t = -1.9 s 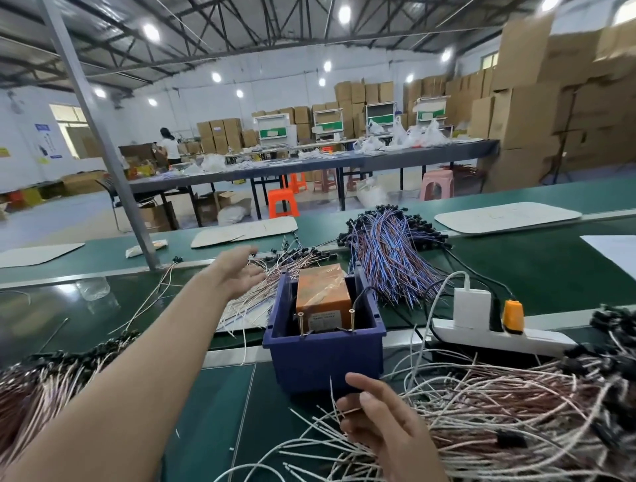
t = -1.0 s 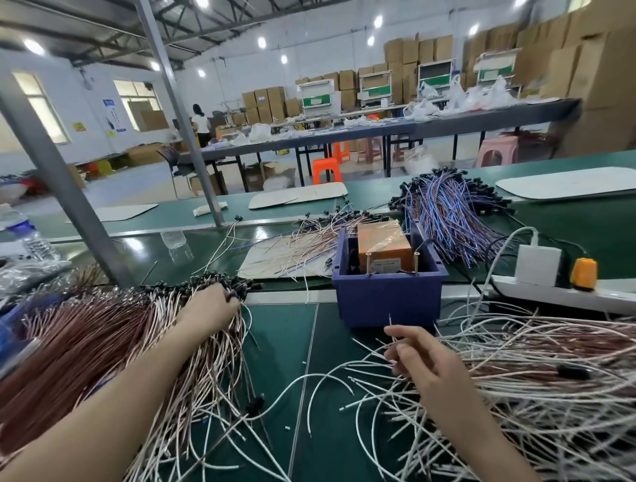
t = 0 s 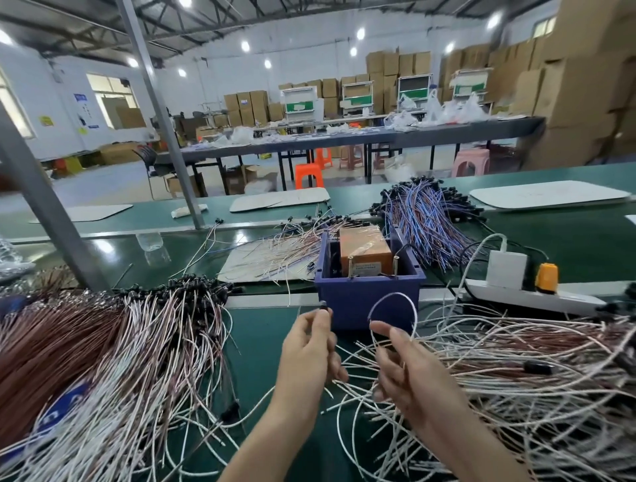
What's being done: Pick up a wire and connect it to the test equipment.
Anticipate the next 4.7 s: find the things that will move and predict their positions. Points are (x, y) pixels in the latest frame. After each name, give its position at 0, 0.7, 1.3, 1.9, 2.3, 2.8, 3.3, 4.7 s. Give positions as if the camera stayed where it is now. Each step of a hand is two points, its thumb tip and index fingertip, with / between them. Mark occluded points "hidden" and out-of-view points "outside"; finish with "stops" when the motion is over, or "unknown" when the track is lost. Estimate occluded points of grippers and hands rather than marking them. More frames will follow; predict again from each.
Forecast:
white and brown wire with bulb socket: (376, 316) (374, 345) (378, 316) (384, 358) (379, 361) (358, 380) (356, 386) (356, 379)
left hand: (325, 312)/(334, 318) (302, 315)/(316, 320) (338, 327)/(331, 331) (352, 328)/(366, 324) (362, 303)/(376, 314) (343, 308)/(352, 319) stops
right hand: (389, 326)/(364, 327) (420, 323)/(406, 313) (381, 345)/(373, 312) (387, 333)/(370, 327) (388, 330)/(365, 328) (401, 336)/(401, 304) (392, 341)/(384, 316) (375, 351)/(362, 328)

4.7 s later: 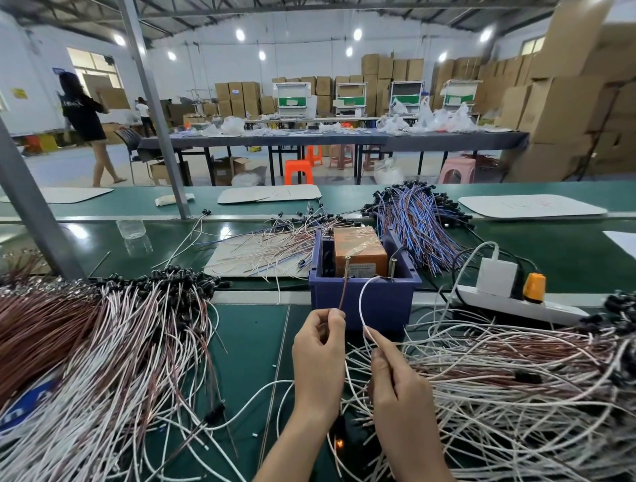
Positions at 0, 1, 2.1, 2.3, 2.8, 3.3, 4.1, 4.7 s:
white and brown wire with bulb socket: (350, 383) (352, 382) (346, 408) (347, 408) (347, 407) (386, 321) (416, 397) (546, 283)
left hand: (336, 309)/(349, 317) (336, 309)/(348, 317) (338, 311)/(349, 317) (338, 311)/(349, 316) (340, 312)/(350, 317) (367, 317)/(379, 332) (393, 335)/(394, 354) (481, 343)/(466, 348)
right hand: (370, 355)/(358, 330) (412, 358)/(409, 326) (431, 339)/(436, 306) (432, 339)/(438, 304) (431, 339)/(434, 306) (403, 333)/(382, 327) (420, 324)/(404, 318) (589, 218)/(556, 206)

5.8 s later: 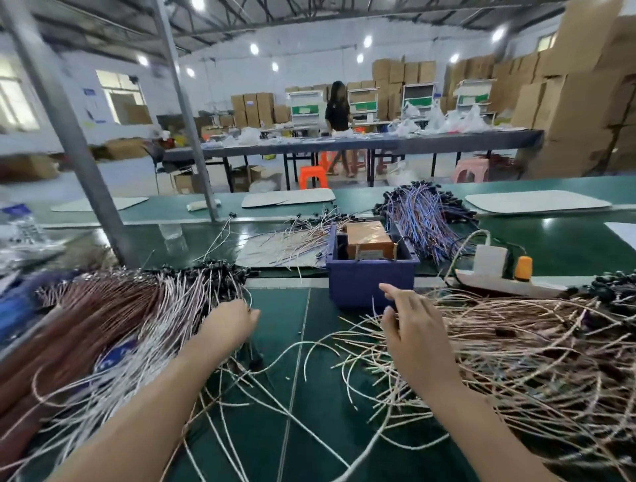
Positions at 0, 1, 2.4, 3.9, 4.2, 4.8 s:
white and brown wire with bulb socket: (242, 323) (308, 288) (338, 299) (388, 326) (389, 328) (379, 339)
left hand: (254, 311)/(240, 331) (321, 271)/(328, 280) (314, 252)/(323, 260) (332, 279)/(341, 276) (345, 266)/(348, 263) (348, 264)/(348, 256)
right hand: (385, 311)/(382, 285) (346, 264)/(325, 282) (367, 275)/(353, 266) (406, 284)/(395, 278) (406, 288)/(399, 279) (400, 290)/(397, 285)

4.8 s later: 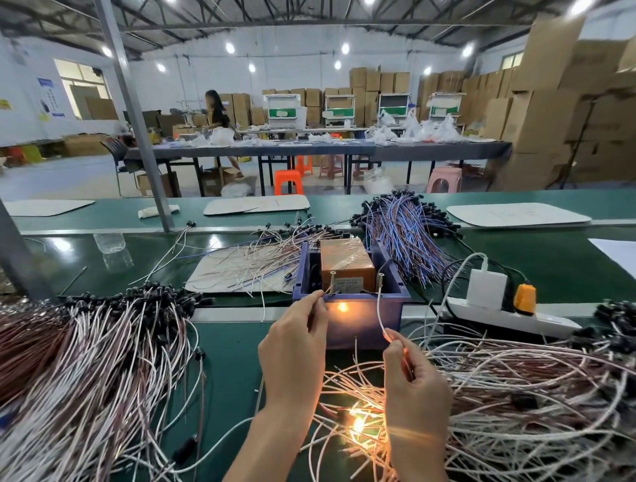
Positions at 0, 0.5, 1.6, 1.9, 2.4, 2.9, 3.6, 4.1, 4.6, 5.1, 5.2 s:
white and brown wire with bulb socket: (363, 412) (365, 402) (352, 346) (359, 318) hidden hidden hidden hidden hidden hidden hidden
white and brown wire with bulb socket: hidden hidden hidden hidden hidden hidden (205, 290) (334, 362) (351, 316) (385, 331) (388, 354)
left hand: (322, 302)/(322, 290) (321, 296)/(328, 298) (312, 214)/(321, 215) (276, 239)/(285, 238) (278, 337)/(282, 339) (139, 326)/(123, 328) (231, 267)/(230, 267) (318, 341)/(322, 335) (290, 311)/(309, 319) (295, 315)/(310, 305) (315, 332)/(330, 350)
right hand: (389, 340)/(386, 334) (391, 335)/(381, 324) (361, 319)/(335, 339) (405, 323)/(370, 334) (497, 333)/(490, 302) (341, 338)/(336, 302) (302, 277)/(306, 261) (358, 311)/(340, 308) (369, 346)/(352, 328) (386, 346)/(374, 324) (391, 342)/(393, 313)

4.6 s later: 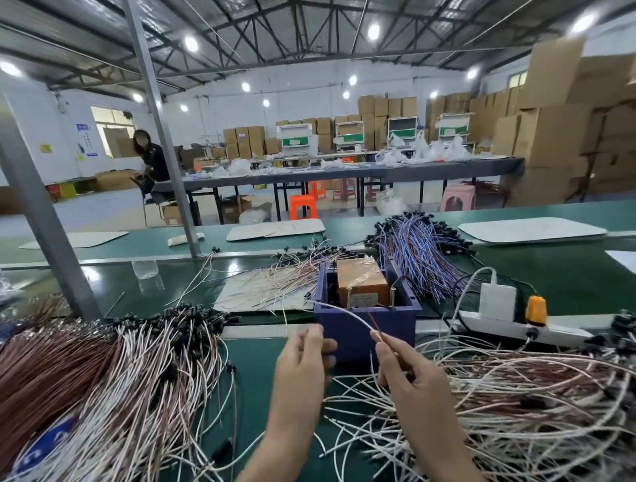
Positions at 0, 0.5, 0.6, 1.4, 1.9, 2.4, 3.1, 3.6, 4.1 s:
white and brown wire with bulb socket: (366, 324) (397, 339) (401, 359) (373, 388) (370, 393) (367, 399) (374, 396) (410, 395) hidden
left hand: (312, 321)/(328, 328) (316, 326)/(329, 317) (335, 341)/(348, 356) (331, 350)/(336, 375) (324, 346)/(336, 360) (315, 339)/(332, 353) (310, 337)/(326, 340) (326, 341)/(341, 352) (350, 359)/(362, 388)
right hand: (382, 349)/(367, 335) (398, 351)/(387, 333) (403, 348)/(404, 323) (391, 333)/(396, 313) (392, 334)/(395, 310) (390, 334)/(393, 311) (390, 332)/(395, 315) (474, 319)/(457, 308) (621, 287)/(624, 278)

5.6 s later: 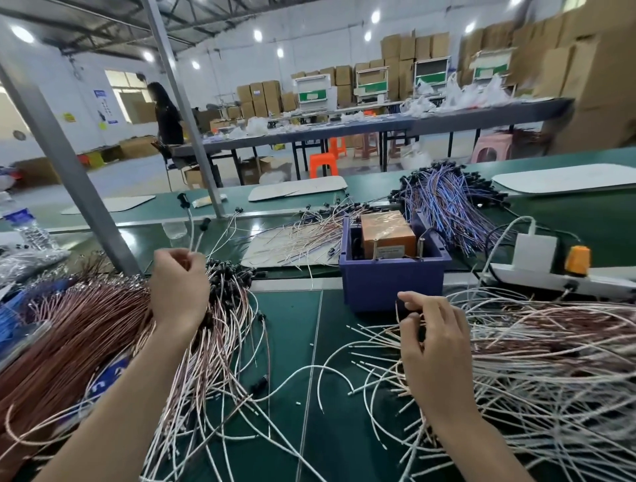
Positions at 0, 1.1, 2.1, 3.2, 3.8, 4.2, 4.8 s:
white and brown wire with bulb socket: (191, 244) (349, 295) (395, 305) (413, 304) (427, 308) (421, 299) (420, 301)
left hand: (195, 255)/(190, 256) (370, 308)/(363, 307) (393, 307)/(404, 311) (415, 313)/(420, 319) (354, 264)/(367, 263) (369, 259)/(373, 261) (369, 259)/(376, 261)
right hand: (410, 313)/(400, 296) (371, 329)/(362, 311) (390, 312)/(381, 323) (451, 285)/(421, 283) (430, 288)/(435, 266) (425, 287)/(425, 268) (424, 293)/(418, 274)

